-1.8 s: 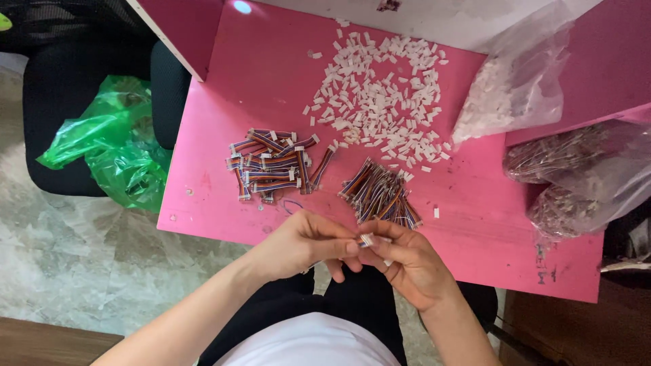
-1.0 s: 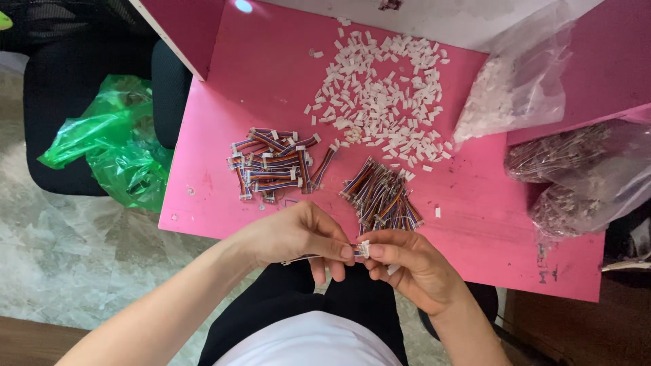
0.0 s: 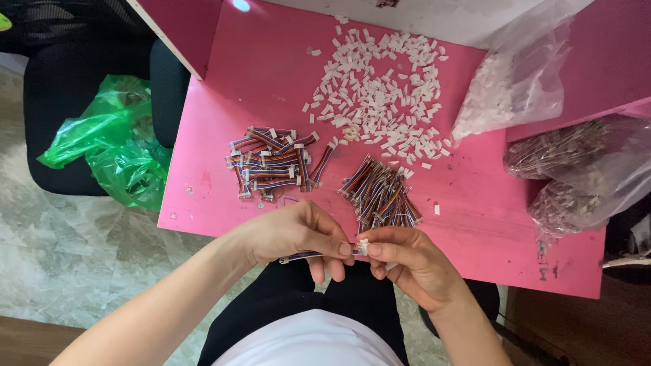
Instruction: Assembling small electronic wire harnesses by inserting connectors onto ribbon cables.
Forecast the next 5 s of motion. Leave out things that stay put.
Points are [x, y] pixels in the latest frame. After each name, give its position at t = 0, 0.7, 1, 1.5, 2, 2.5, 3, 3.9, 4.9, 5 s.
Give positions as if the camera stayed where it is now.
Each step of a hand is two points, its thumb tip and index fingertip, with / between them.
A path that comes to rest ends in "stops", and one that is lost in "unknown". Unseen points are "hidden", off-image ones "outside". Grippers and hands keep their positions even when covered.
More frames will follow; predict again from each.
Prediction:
multicolored ribbon cable: [320, 253] [329, 245] [329, 245] [333, 241] [330, 240] [327, 236] [277, 177] stops
multicolored ribbon cable: hidden hidden hidden hidden hidden hidden hidden [339, 222] [330, 249] [331, 251]
small white connector: [363, 247] [362, 242] [361, 241] [366, 238] [360, 238] [355, 236] hidden hidden hidden hidden
left hand: [345, 250]/[347, 260] [351, 253]/[343, 262] [347, 251]/[344, 260] [349, 240]/[349, 248] [351, 243]/[345, 249] [342, 237]/[338, 241] [345, 194]/[335, 190] [348, 202]/[359, 211] [351, 239]/[357, 249] [352, 242]/[354, 257]
right hand: [377, 247]/[365, 239] [368, 247]/[363, 242] [366, 247]/[361, 238] [375, 241]/[367, 232] [364, 243]/[358, 234] [358, 241]/[353, 233] [394, 224]/[384, 221] [367, 241]/[356, 234] [371, 237]/[356, 223] [370, 236]/[358, 224]

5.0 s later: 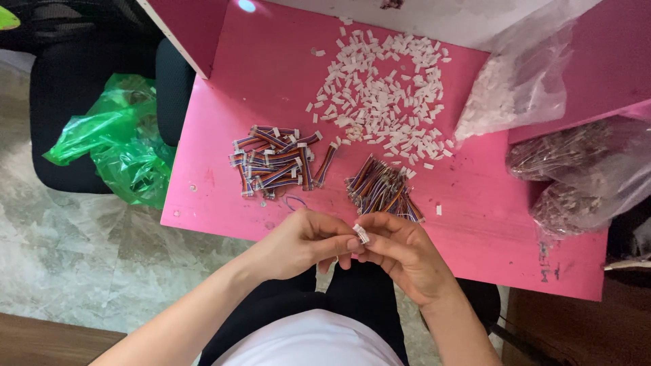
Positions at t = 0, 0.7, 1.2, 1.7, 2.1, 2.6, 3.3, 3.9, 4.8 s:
multicolored ribbon cable: [334, 249] [330, 254] [321, 253] [327, 251] [335, 241] [334, 239] [287, 171] [287, 178] [287, 178]
small white connector: [362, 234] [368, 248] [365, 246] [366, 247] [364, 237] [362, 238] hidden hidden hidden
left hand: [354, 241]/[356, 256] [354, 254]/[356, 263] [349, 250]/[346, 262] [351, 252]/[349, 260] [357, 243]/[352, 256] [348, 247]/[347, 250] [313, 179]/[307, 169] [348, 195]/[340, 194] [354, 208]/[349, 220]
right hand: [373, 236]/[360, 223] [373, 250]/[356, 236] [379, 247]/[364, 235] [380, 247]/[366, 236] [371, 241]/[365, 230] [368, 242]/[362, 230] [418, 211]/[409, 207] [366, 203]/[355, 208] [379, 218]/[365, 229]

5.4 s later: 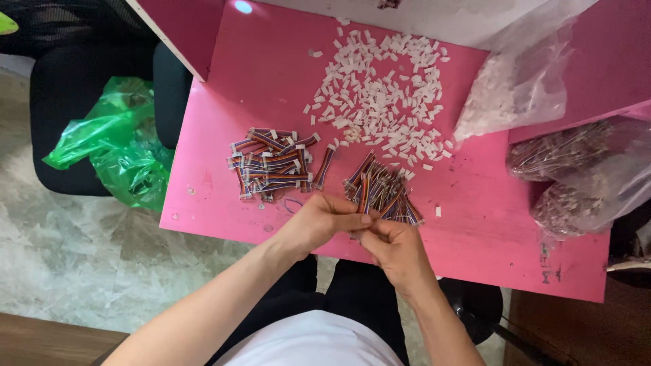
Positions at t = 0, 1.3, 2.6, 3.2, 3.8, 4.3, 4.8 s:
multicolored ribbon cable: [365, 201] [356, 253] [327, 267] [325, 264] [330, 260] [335, 254] [338, 252]
left hand: [366, 219]/[373, 219] [376, 231]/[386, 240] [353, 261]/[353, 274] [353, 259]/[351, 272] [354, 261]/[352, 269] [358, 259]/[351, 265] [358, 254]/[357, 267]
right hand: [361, 234]/[353, 235] [378, 216]/[367, 213] [386, 257]/[369, 244] [384, 254]/[371, 242] [384, 259]/[371, 245] [378, 254]/[368, 244] [377, 252]/[371, 240]

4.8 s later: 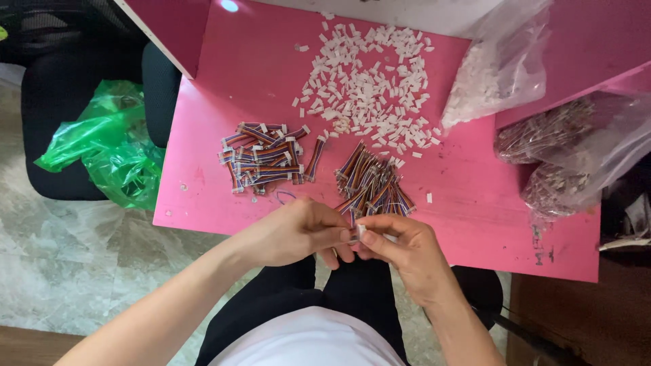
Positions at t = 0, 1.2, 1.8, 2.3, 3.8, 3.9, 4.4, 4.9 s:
multicolored ribbon cable: [328, 235] [331, 207] [325, 208] [261, 170] stops
multicolored ribbon cable: hidden hidden hidden hidden [340, 234] [332, 227] [331, 249] [323, 239]
small white connector: [361, 232] [359, 218] [350, 219] hidden hidden hidden hidden hidden
small white connector: [429, 197] [429, 197] [429, 197] [432, 200] hidden [371, 219] [361, 228] [360, 223]
left hand: [346, 235]/[346, 249] [342, 221]/[341, 212] [339, 221]/[338, 211] [333, 212]/[328, 205] [356, 212]/[361, 225] [347, 206]/[355, 217] [353, 243]/[358, 254] [343, 230]/[351, 241]
right hand: [367, 235]/[361, 225] [367, 219]/[361, 210] [356, 221]/[351, 212] [424, 198]/[435, 197] [370, 205]/[356, 207] [373, 202]/[354, 193] [371, 213]/[363, 220] [369, 230]/[361, 232]

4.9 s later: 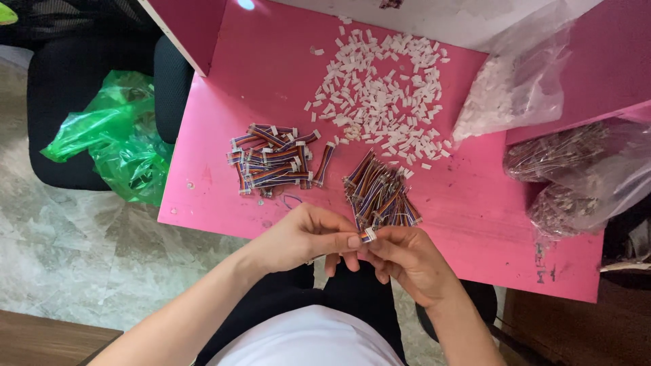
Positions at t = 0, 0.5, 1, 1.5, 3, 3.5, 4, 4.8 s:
multicolored ribbon cable: [334, 249] [334, 255] [331, 251] [332, 242] [331, 239] [272, 176] [273, 166] [273, 166]
handful of white connectors: hidden hidden hidden hidden hidden hidden [425, 136] [452, 150]
left hand: [354, 241]/[361, 252] [359, 254]/[363, 263] [356, 248]/[356, 260] [359, 246]/[355, 255] [343, 246]/[335, 251] [291, 185]/[292, 173] [330, 186]/[327, 178] [355, 172]/[349, 175]
right hand: [378, 241]/[370, 242] [380, 243]/[365, 231] [388, 241]/[373, 231] [374, 240]/[366, 231] [366, 243]/[361, 232] [416, 169]/[416, 167] [406, 140]/[419, 130] [466, 128]/[460, 136]

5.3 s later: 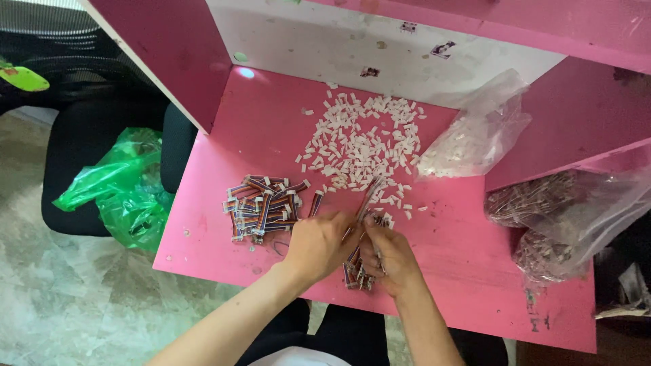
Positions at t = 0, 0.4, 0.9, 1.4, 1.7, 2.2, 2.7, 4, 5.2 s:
multicolored ribbon cable: [363, 207] [348, 238] [346, 274] [323, 267] [319, 283] [315, 281] [309, 282] [308, 271] [311, 265]
handful of white connectors: [420, 218] [407, 242] [386, 280] [376, 269] [371, 270] [368, 290] [375, 293] [381, 293] [364, 273]
small white connector: hidden hidden hidden hidden hidden [347, 260] [341, 273] [343, 268] [338, 266]
left hand: [357, 231]/[349, 225] [346, 244]/[355, 242] [355, 267]/[361, 276] [335, 249]/[346, 255] [341, 273]/[352, 278] [336, 274]/[349, 278] [329, 280]/[335, 287] [330, 273]/[327, 281] [326, 271]/[322, 277]
right hand: [368, 223]/[369, 242] [346, 253]/[351, 271] [373, 238]/[355, 240] [379, 242]/[353, 237] [370, 245]/[348, 239] [353, 261]/[343, 250] [352, 274]/[339, 265] [355, 269]/[346, 260] [344, 270]/[340, 261]

